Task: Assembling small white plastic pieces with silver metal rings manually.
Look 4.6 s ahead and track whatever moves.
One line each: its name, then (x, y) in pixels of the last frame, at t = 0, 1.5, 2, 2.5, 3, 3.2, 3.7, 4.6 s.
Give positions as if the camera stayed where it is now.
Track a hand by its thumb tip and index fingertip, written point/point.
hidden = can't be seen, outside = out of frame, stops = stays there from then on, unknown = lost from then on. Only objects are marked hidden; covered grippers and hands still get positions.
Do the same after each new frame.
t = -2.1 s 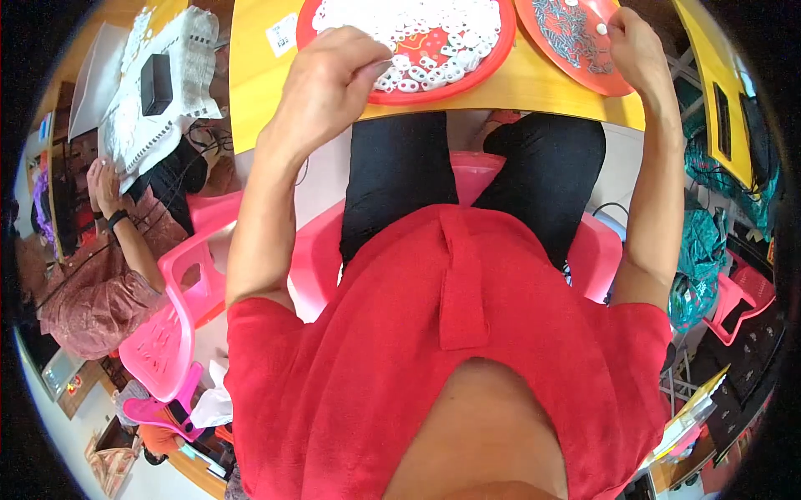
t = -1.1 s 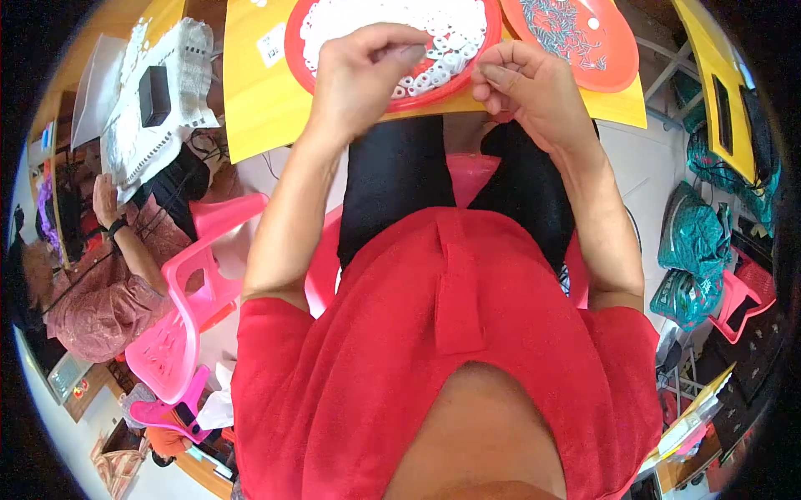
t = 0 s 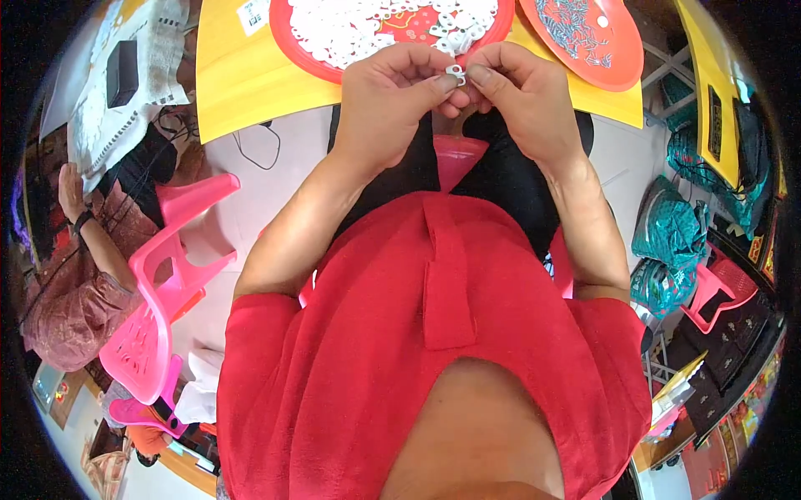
small white plastic piece with holes: (456, 75) (428, 74) (427, 73) (426, 72) (427, 72) (427, 72) (429, 71) (448, 67)
small silver metal ring: hidden hidden hidden hidden hidden hidden (573, 16) (460, 61)
left hand: (454, 74)/(460, 65) (424, 79)/(425, 64) unknown
right hand: (475, 70)/(470, 72) (590, 35)/(588, 16) (582, 32)/(569, 17) (582, 44)/(575, 30) (568, 21)/(561, 14) (570, 18)/(561, 8) (584, 18)/(575, 17) (476, 58)/(463, 52)

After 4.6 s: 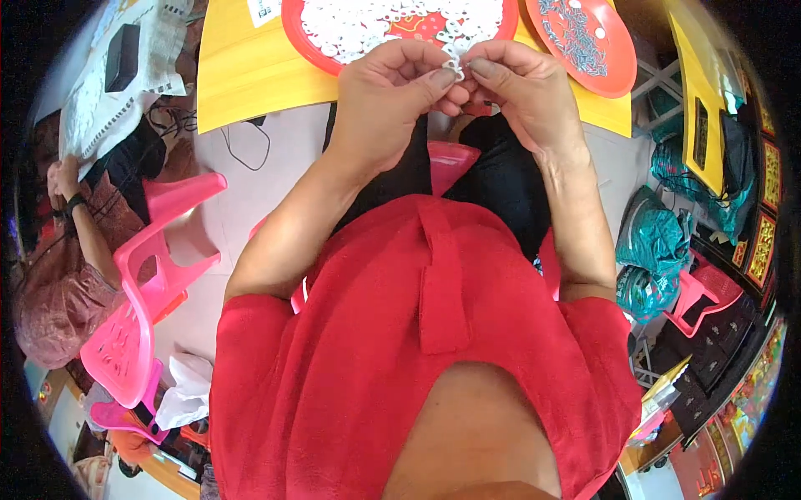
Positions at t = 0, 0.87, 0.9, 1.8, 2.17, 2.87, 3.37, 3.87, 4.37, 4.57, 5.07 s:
small white plastic piece with holes: hidden hidden hidden hidden hidden hidden (451, 55) (454, 60) (445, 63) (450, 68) (452, 73)
small silver metal ring: (464, 66) (463, 80) (463, 80) (497, 50) (481, 50) (460, 54) (460, 55) (461, 57) (462, 61) (463, 65) (461, 72)
left hand: (450, 71)/(454, 58) (453, 83)/(458, 77) (453, 84)/(458, 77) outside (381, 18)/(383, 12) (382, 19)/(386, 7) (444, 52)/(449, 48) (455, 67)/(452, 60) (439, 63)/(443, 48) (443, 69)/(449, 54) (446, 73)/(449, 59)
right hand: (480, 64)/(468, 57) (474, 79)/(469, 77) (474, 80)/(469, 77) (506, 51)/(501, 43) (493, 54)/(486, 50) (473, 58)/(466, 57) (467, 62)/(458, 61) (477, 59)/(464, 56) (478, 64)/(465, 63) (478, 65)/(463, 64) (474, 73)/(463, 75)

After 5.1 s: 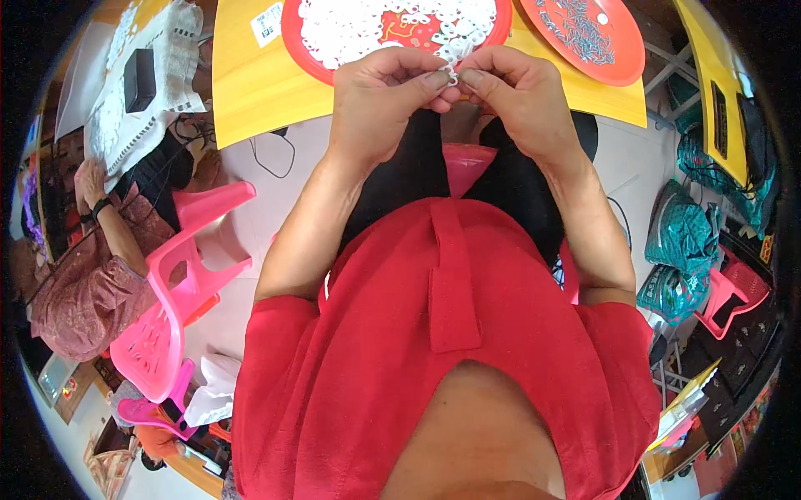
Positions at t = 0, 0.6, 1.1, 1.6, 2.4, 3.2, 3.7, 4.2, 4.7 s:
small white plastic piece with holes: (449, 75) (451, 85) (445, 71) (451, 74) (446, 80) (406, 43) (401, 41) (395, 40) (410, 43)
left hand: (443, 75)/(446, 61) (447, 81)/(451, 76) (443, 71)/(442, 63) (449, 75)/(450, 68) (446, 74)/(448, 74) (403, 43)/(405, 38) (396, 41)/(395, 34) (390, 40)/(391, 32) (404, 45)/(405, 36)
right hand: (471, 73)/(460, 76) (466, 84)/(464, 81) (472, 67)/(456, 62) (470, 74)/(464, 75) (464, 75)/(458, 79) (475, 22)/(470, 14) (445, 20)/(442, 13) (460, 24)/(453, 9) (452, 35)/(447, 29)

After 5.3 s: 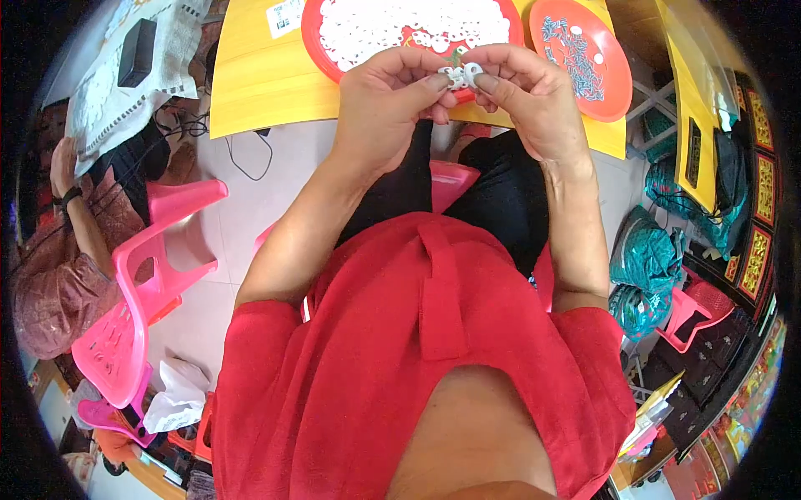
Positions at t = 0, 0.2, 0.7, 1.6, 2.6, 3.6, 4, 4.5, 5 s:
left hand: (445, 77)/(450, 64) (447, 78)/(452, 68) (450, 79)/(455, 70) (461, 87)/(464, 73) (456, 88)/(462, 73) (447, 81)/(455, 67) (452, 86)/(459, 71) (456, 85)/(461, 72) (458, 81)/(464, 70)
right hand: (482, 79)/(468, 58) (481, 79)/(469, 58) (480, 79)/(469, 57) (480, 84)/(475, 74) (484, 81)/(481, 69) (494, 74)/(484, 64) (496, 75)/(481, 65) (488, 79)/(483, 67) (501, 75)/(488, 63)

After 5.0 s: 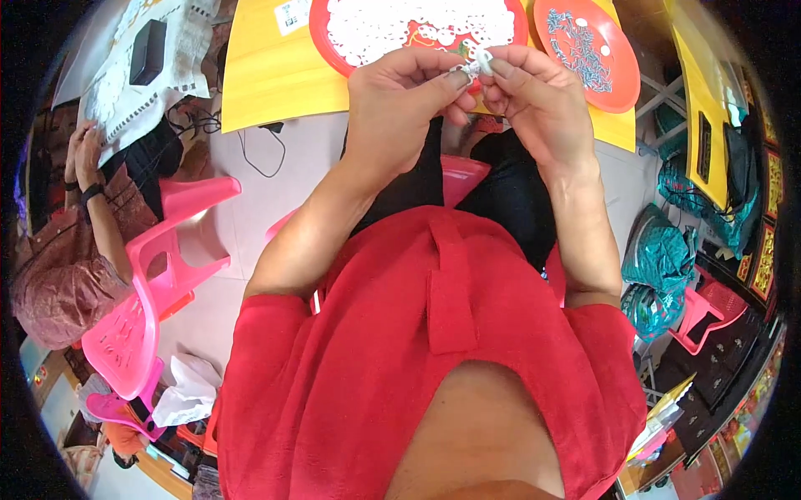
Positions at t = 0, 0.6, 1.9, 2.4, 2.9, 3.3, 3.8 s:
small white plastic piece with holes: (466, 71) (467, 73) (467, 97) (470, 76) (513, 23) hidden hidden
small white plastic cover piece: (483, 61) (481, 66) (469, 94) (472, 74) (513, 22) hidden hidden
left hand: (462, 72)/(468, 62) (461, 76)/(468, 66) (472, 104)/(477, 83) (466, 91)/(471, 55) (439, 88)/(443, 66) (448, 99)/(452, 78) (449, 106)/(453, 89)
right hand: (505, 65)/(491, 55) (497, 67)/(487, 57) (483, 90)/(477, 87) (488, 76)/(475, 66) (533, 23)/(526, 15) unknown

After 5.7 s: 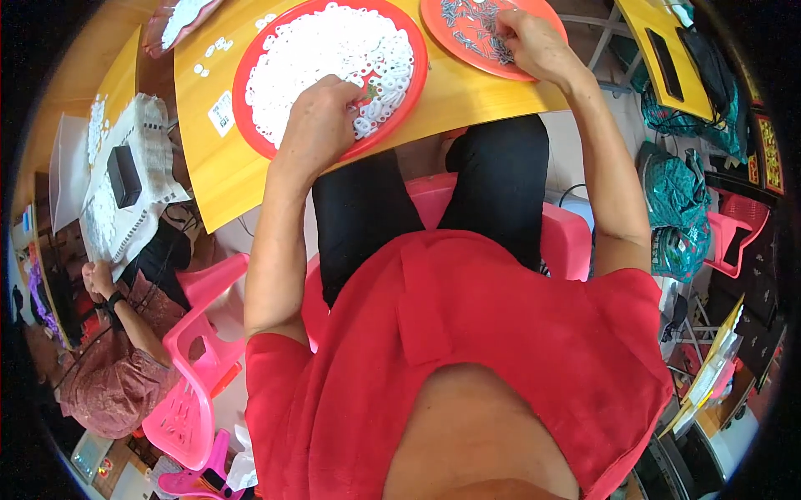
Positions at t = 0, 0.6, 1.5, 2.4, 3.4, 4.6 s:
small white plastic piece with holes: hidden hidden (364, 93) (377, 116) (386, 127) (331, 101)
small silver metal ring: hidden hidden (392, 93) (393, 101) (391, 124) hidden
left hand: (353, 108)/(361, 96) (348, 104)/(355, 92) (360, 98)/(360, 83) (376, 122)/(370, 100) (388, 126)/(388, 113) (329, 110)/(326, 92)
right hand: (513, 38)/(508, 34) (493, 44)/(479, 31) (403, 89)/(397, 92) (402, 97)/(391, 98) (396, 115)/(397, 113) (386, 66)/(383, 58)

